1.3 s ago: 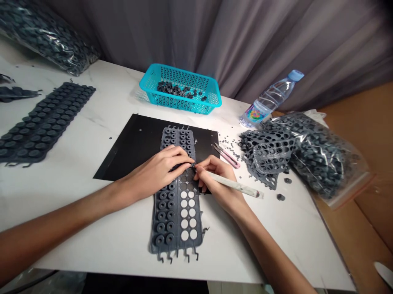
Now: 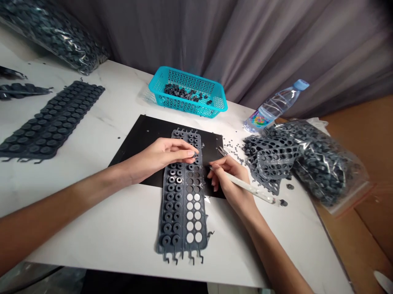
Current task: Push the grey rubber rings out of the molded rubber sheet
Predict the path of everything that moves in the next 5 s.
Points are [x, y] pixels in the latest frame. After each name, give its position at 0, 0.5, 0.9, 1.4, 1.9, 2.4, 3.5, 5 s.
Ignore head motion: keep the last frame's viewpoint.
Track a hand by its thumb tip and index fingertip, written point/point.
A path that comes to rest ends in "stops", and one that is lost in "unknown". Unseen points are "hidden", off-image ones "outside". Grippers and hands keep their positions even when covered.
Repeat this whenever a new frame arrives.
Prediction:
white craft knife: [242, 185] [240, 186] [232, 192] [260, 173] [235, 184] [228, 186] stops
grey rubber ring: [196, 154] [201, 167] [203, 164] hidden hidden hidden hidden hidden
left hand: [196, 154]/[199, 153] [201, 163]/[207, 164] [203, 165]/[201, 163] [194, 167]/[194, 164] [191, 168]/[195, 168] stops
right hand: [212, 164]/[213, 168] [211, 165]/[213, 172] [204, 167]/[204, 169] [252, 154]/[246, 159] [208, 169]/[209, 172] [199, 172]/[200, 173] [201, 172]/[201, 174] [201, 169]/[203, 175]

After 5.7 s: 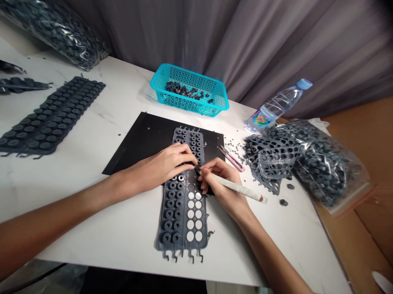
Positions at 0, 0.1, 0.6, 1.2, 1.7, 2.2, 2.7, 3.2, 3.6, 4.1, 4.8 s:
white craft knife: [233, 186] [233, 186] [231, 188] [232, 182] [232, 183] [232, 188] [241, 183] [235, 185] [233, 182] [232, 179] [231, 178]
right hand: [202, 167]/[204, 173] [201, 169]/[204, 174] [201, 173]/[202, 175] [201, 172]/[202, 173] [201, 169]/[204, 171] [200, 172]/[202, 176] [209, 164]/[210, 168] [201, 172]/[201, 172] [202, 168]/[204, 171] stops

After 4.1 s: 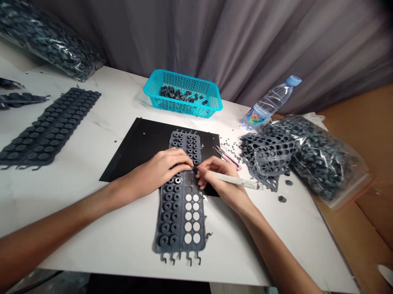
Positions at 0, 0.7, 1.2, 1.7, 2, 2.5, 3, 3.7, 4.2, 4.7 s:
white craft knife: [227, 178] [227, 178] [227, 179] [227, 179] [228, 180] [234, 178] [241, 177] [243, 179] [219, 185] [211, 183]
grey rubber ring: [195, 169] [195, 169] [195, 169] [194, 169] [193, 163] [191, 152] [195, 168] [202, 171] stops
left hand: [190, 164]/[193, 169] [190, 165]/[193, 169] [190, 164]/[193, 168] [189, 164]/[193, 169] [193, 169]/[193, 171] [194, 148]/[192, 150] [198, 162]/[207, 166] [202, 171]/[213, 169] [203, 173]/[208, 168] [204, 171]/[209, 169]
right hand: [198, 168]/[201, 171] [199, 168]/[201, 172] [198, 168]/[201, 171] [199, 168]/[202, 171] [198, 170]/[202, 174] [203, 165]/[205, 168] [210, 160]/[213, 164] [212, 159]/[214, 165] [214, 165]/[203, 158] [230, 156]/[228, 159]

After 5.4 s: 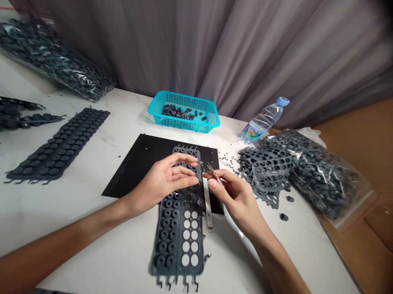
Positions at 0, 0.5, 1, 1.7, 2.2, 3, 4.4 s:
pink thread snips: [216, 176] [215, 178] [221, 172] [217, 180] [215, 186] [213, 180] [210, 188]
left hand: [199, 180]/[196, 162] [202, 186]/[198, 172] [206, 191]/[202, 175] [206, 191]/[204, 178] [206, 187]/[208, 189] [201, 177]/[199, 174] [202, 187]/[198, 186]
right hand: [208, 180]/[205, 180] [207, 180]/[207, 185] [216, 177]/[210, 183] [208, 184]/[209, 191] [206, 187]/[205, 193] [218, 184]/[205, 171] [218, 192]/[204, 184]

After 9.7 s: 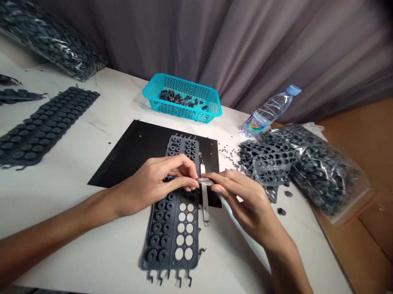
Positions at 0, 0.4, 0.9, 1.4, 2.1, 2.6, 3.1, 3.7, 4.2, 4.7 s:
pink thread snips: [209, 182] [208, 182] [210, 182] [209, 183] [228, 175] [224, 179] [224, 178] [221, 176] [224, 175] [216, 179]
left hand: [198, 182]/[193, 181] [198, 182]/[192, 181] [197, 182]/[192, 182] [196, 183]/[193, 182] [194, 183]/[197, 181] [198, 184]/[203, 179] [197, 185]/[202, 181] [198, 183]/[199, 183] [198, 167]/[199, 174] [200, 178]/[198, 180]
right hand: [214, 188]/[203, 177] [215, 188]/[203, 177] [218, 186]/[204, 178] [215, 188]/[202, 177] [214, 175]/[207, 170] [201, 186]/[202, 183] [200, 184]/[203, 183] [201, 181]/[202, 182] [205, 176]/[207, 182] [199, 184]/[202, 184]

